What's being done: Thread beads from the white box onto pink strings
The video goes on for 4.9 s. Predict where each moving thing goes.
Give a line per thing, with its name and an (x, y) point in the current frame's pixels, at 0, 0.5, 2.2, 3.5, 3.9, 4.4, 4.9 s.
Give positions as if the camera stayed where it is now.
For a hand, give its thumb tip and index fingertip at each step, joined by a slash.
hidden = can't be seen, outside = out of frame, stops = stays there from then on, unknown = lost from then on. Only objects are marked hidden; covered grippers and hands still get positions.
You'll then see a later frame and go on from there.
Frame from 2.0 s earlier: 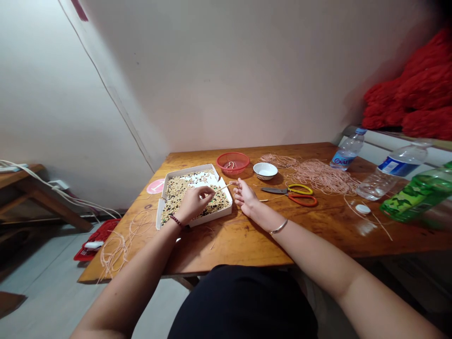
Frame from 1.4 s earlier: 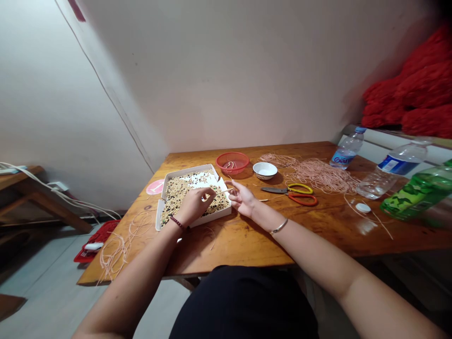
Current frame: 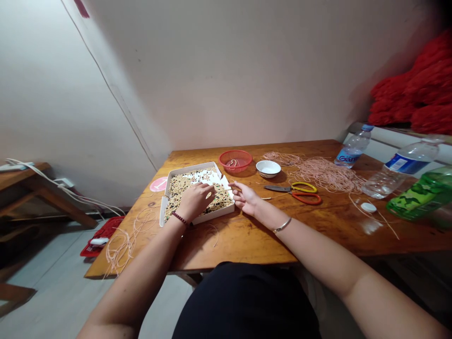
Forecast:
left hand: (214, 192)/(213, 195) (214, 192)/(213, 195) (215, 192)/(215, 195) (210, 180)/(209, 182) stops
right hand: (233, 183)/(230, 185) (234, 181)/(232, 187) (236, 174)/(234, 183) (227, 185)/(229, 189) stops

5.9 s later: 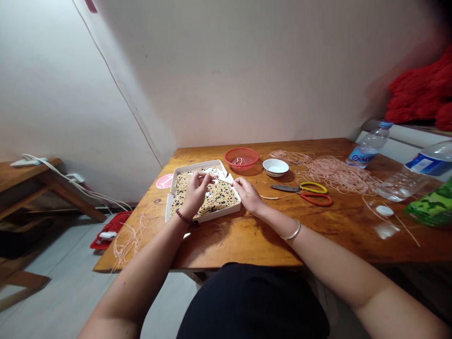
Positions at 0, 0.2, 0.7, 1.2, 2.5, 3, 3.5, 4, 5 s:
pink string with threaded beads: (230, 183) (230, 183) (231, 183) (232, 184) (236, 196) (241, 204) (243, 206) (247, 211) (246, 210)
right hand: (234, 183)/(233, 189) (233, 184)/(233, 188) (234, 182)/(234, 187) (235, 183)/(235, 189) (228, 186)/(225, 190) (229, 184)/(224, 191) (232, 181)/(225, 193) (230, 182)/(229, 195) (235, 180)/(228, 191)

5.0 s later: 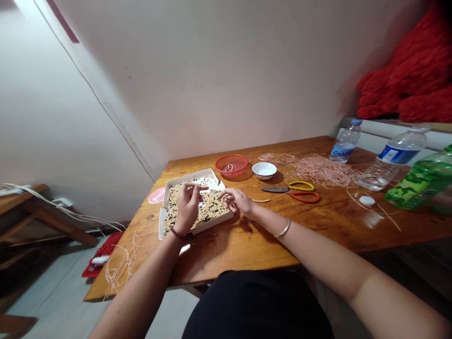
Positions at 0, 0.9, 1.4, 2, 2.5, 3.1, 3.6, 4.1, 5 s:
right hand: (225, 187)/(220, 199) (221, 191)/(222, 197) (224, 190)/(226, 198) (218, 192)/(220, 206) (218, 193)/(217, 201) (224, 190)/(224, 204) (220, 191)/(221, 206) stops

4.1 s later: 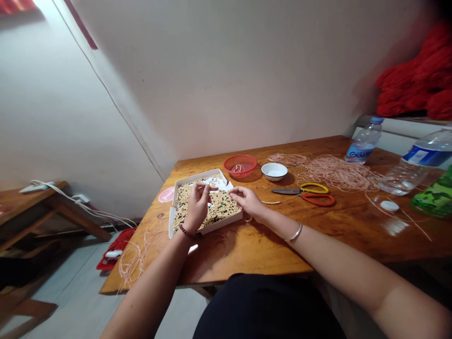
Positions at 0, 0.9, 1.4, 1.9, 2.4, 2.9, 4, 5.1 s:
pink string with threaded beads: (249, 218) (249, 218) (248, 211) (250, 208) (251, 205) (253, 204) (258, 202) (257, 200)
left hand: (211, 186)/(208, 191) (210, 185)/(207, 190) (196, 184)/(196, 185) (191, 187)/(192, 184) stops

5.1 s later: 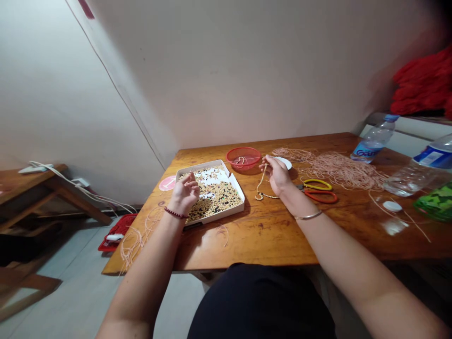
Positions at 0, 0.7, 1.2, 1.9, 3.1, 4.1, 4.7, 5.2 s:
pink string with threaded beads: (259, 193) (263, 204) (255, 206) (258, 211) (256, 212) (249, 211) (254, 211) (256, 210)
left hand: (190, 176)/(192, 173) (189, 174)/(191, 172) (192, 173)/(192, 171) (179, 173)/(179, 173) (250, 213)/(248, 211) (243, 199)/(245, 197) (229, 183)/(229, 182) (195, 173)/(193, 172)
right hand: (266, 156)/(264, 159) (260, 166)/(258, 174) (217, 257)/(221, 257) (269, 167)/(269, 172) (253, 176)/(253, 179) (244, 180)/(237, 189) (237, 188)/(240, 196) (247, 179)/(250, 187)

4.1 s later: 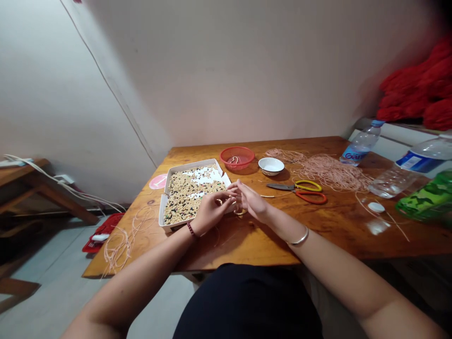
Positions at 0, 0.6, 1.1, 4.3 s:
pink string with threaded beads: (241, 212) (245, 211) (247, 211) (254, 207)
left hand: (235, 199)/(237, 197) (221, 183)/(222, 182) (187, 171)/(185, 171) (177, 167)/(182, 175)
right hand: (236, 180)/(229, 189) (230, 188)/(232, 196) (240, 179)/(242, 187) (255, 169)/(254, 179)

